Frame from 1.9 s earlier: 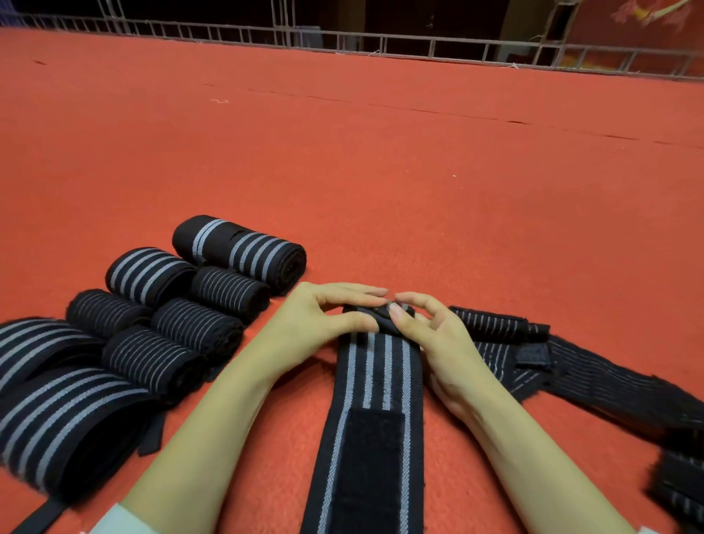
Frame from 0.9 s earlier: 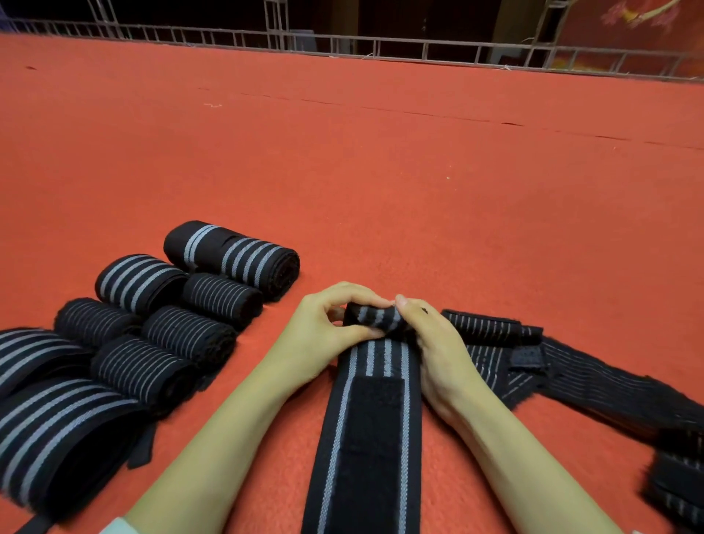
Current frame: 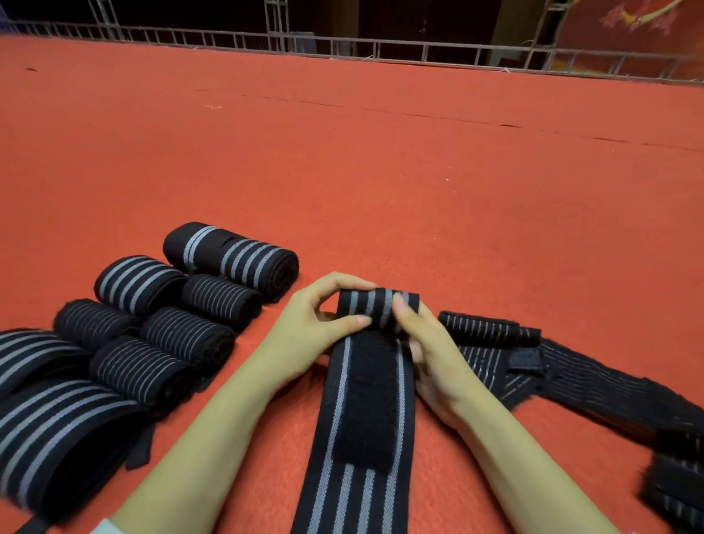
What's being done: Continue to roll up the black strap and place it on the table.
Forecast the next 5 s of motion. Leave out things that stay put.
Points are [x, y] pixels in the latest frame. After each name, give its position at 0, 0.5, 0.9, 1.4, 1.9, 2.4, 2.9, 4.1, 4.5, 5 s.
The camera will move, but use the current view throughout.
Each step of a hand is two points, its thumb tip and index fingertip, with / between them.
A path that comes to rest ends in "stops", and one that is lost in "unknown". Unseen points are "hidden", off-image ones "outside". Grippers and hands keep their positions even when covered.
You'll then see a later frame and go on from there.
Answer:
black strap with wide grey stripes: [368, 374] [370, 374] [367, 366] [370, 367] [368, 355] [372, 352] [378, 352] [386, 341] [384, 335] [385, 325]
left hand: [369, 320]/[375, 291] [374, 306]/[378, 300] [372, 312]/[369, 279] [376, 326]/[381, 294] [370, 306]/[366, 274] [378, 304]/[352, 253] [387, 323]/[382, 285] [382, 318]/[374, 276] [365, 287]/[378, 283] [373, 307]/[376, 282]
right hand: [387, 293]/[369, 297] [382, 312]/[384, 291] [376, 325]/[383, 292] [388, 295]/[370, 300] [383, 301]/[382, 282] [385, 309]/[399, 274] [398, 296]/[393, 292] [394, 300]/[393, 285] [386, 306]/[392, 288] [403, 296]/[392, 287]

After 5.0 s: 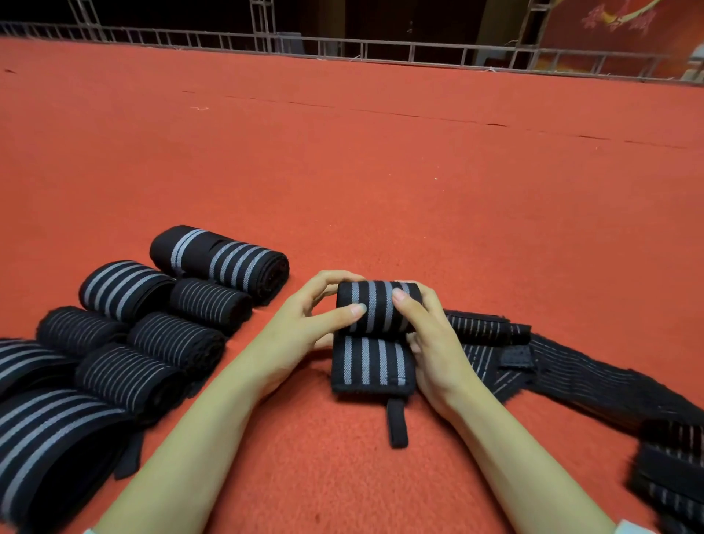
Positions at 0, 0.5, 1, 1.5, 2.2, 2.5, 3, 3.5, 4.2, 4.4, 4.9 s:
black strap with wide grey stripes: [376, 325] [371, 313] [361, 316] [339, 322] [314, 304] [304, 298] [294, 295] stops
black pinstriped strap: [491, 353] [491, 353] [491, 353] [491, 353] [491, 353] [491, 353] [491, 353] [507, 357] [547, 360] [555, 358] [492, 342]
black pinstriped strap: [632, 402] [632, 402] [632, 402] [632, 402] [632, 402] [632, 402] [632, 402] [680, 412] outside stops
left hand: [364, 307]/[367, 281] [356, 300]/[360, 275] [357, 323]/[357, 275] [332, 325]/[342, 273] [290, 296]/[309, 258] [265, 298]/[296, 257] [478, 345]/[464, 280] [522, 345]/[501, 311] [530, 355]/[562, 338] [536, 352]/[559, 332] [423, 287]/[436, 285]
right hand: [394, 295]/[383, 286] [375, 308]/[389, 270] [363, 334]/[376, 284] [342, 342]/[359, 291] [309, 335]/[326, 282] [300, 320]/[319, 267] [568, 393]/[566, 337] [572, 354]/[583, 327] [563, 354]/[566, 350] [586, 353]/[560, 355] [570, 357]/[592, 322]

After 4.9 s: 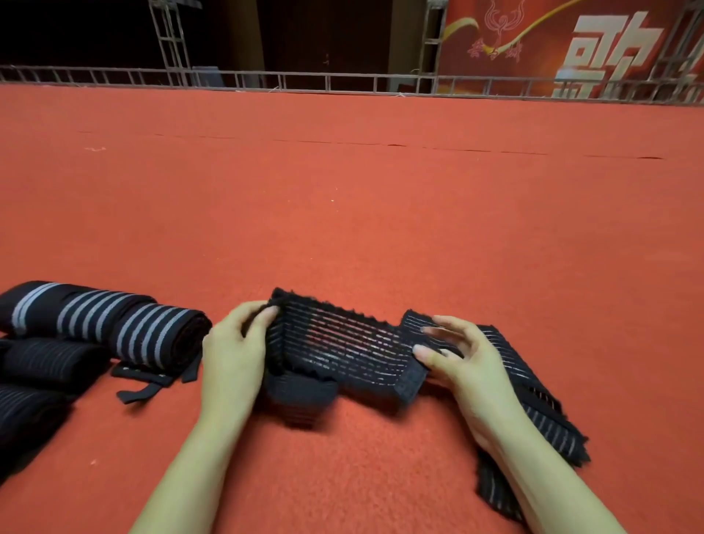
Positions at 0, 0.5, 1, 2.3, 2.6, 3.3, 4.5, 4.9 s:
black pinstriped strap: [330, 352] [377, 364] hidden [344, 455] [337, 426] [329, 404] stops
black pinstriped strap: [537, 410] [537, 410] [537, 410] [537, 410] [508, 431] [533, 387] [482, 349] [434, 327]
left hand: [277, 310]/[287, 306] [375, 329]/[365, 271] unknown
right hand: [410, 352]/[426, 318] [407, 324]/[420, 272] unknown

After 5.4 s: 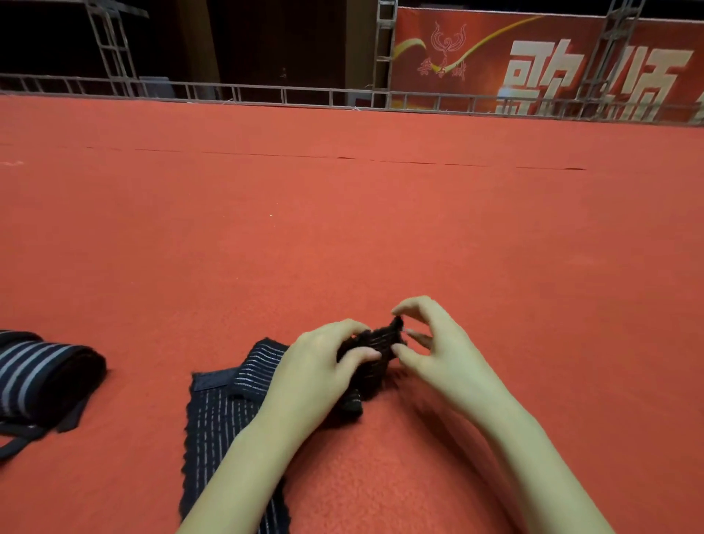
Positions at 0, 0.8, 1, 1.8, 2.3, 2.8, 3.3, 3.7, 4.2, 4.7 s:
black pinstriped strap: [215, 440] [215, 440] [215, 440] [215, 440] [215, 440] [215, 440] outside outside [260, 506] outside
black pinstriped strap: [363, 369] [358, 364] [370, 348] [258, 240] hidden outside outside [311, 516] [372, 400] [368, 404]
left hand: [378, 345]/[373, 337] [358, 335]/[368, 338] [363, 329]/[351, 280] outside unknown
right hand: [393, 346]/[386, 318] [420, 312]/[413, 321] [416, 306]/[408, 308] outside [283, 289]/[308, 217] [406, 411]/[369, 366] outside/[251, 472] [303, 401]/[309, 390] [385, 350]/[379, 334] [409, 347]/[381, 355]

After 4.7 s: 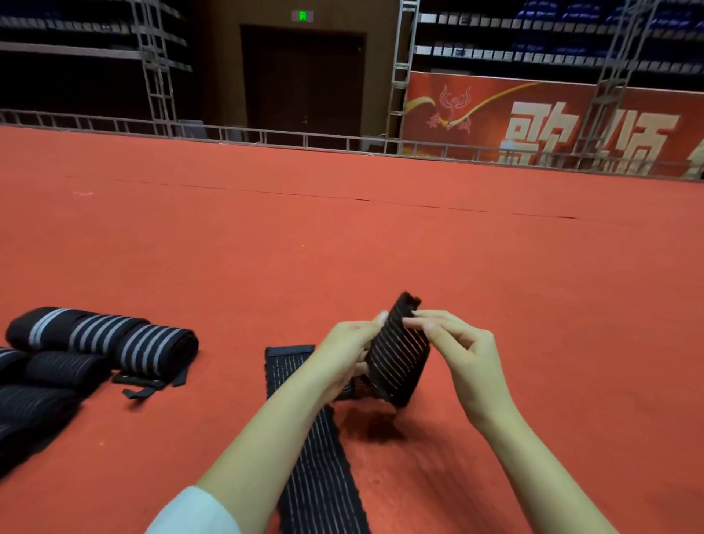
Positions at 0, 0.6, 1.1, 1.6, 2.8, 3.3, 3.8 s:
black pinstriped strap: [396, 355] [437, 328] [478, 472] [322, 501] [307, 411] [302, 405] [303, 398]
left hand: [388, 311]/[401, 334] [412, 240]/[406, 238] outside [264, 364]/[264, 356] [286, 341]/[281, 344] [283, 332]/[277, 326] [297, 337]/[297, 336]
right hand: [420, 325]/[405, 324] [444, 270]/[451, 249] outside [305, 385]/[314, 376] [307, 340]/[300, 341] stops

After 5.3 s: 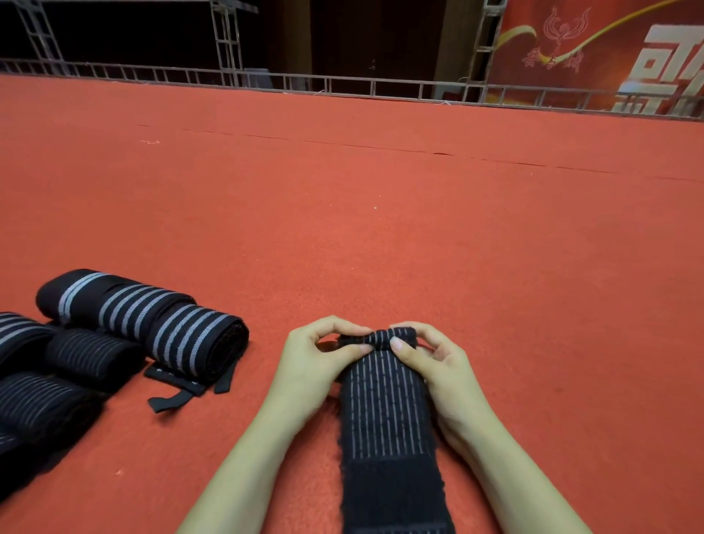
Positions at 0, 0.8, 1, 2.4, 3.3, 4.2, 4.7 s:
black pinstriped strap: hidden hidden hidden hidden hidden [441, 495] [447, 520]
black pinstriped strap: [387, 429] [388, 428] [388, 427] [387, 410] [378, 412] [379, 485] [377, 490]
left hand: [371, 345]/[372, 336] [376, 344]/[380, 333] [380, 331]/[381, 333] [376, 337]/[375, 329] [359, 335]/[360, 319] stops
right hand: [389, 344]/[385, 334] [394, 333]/[382, 340] [393, 336]/[384, 335] [387, 336]/[383, 336] [388, 348]/[397, 316] [448, 532]/outside outside

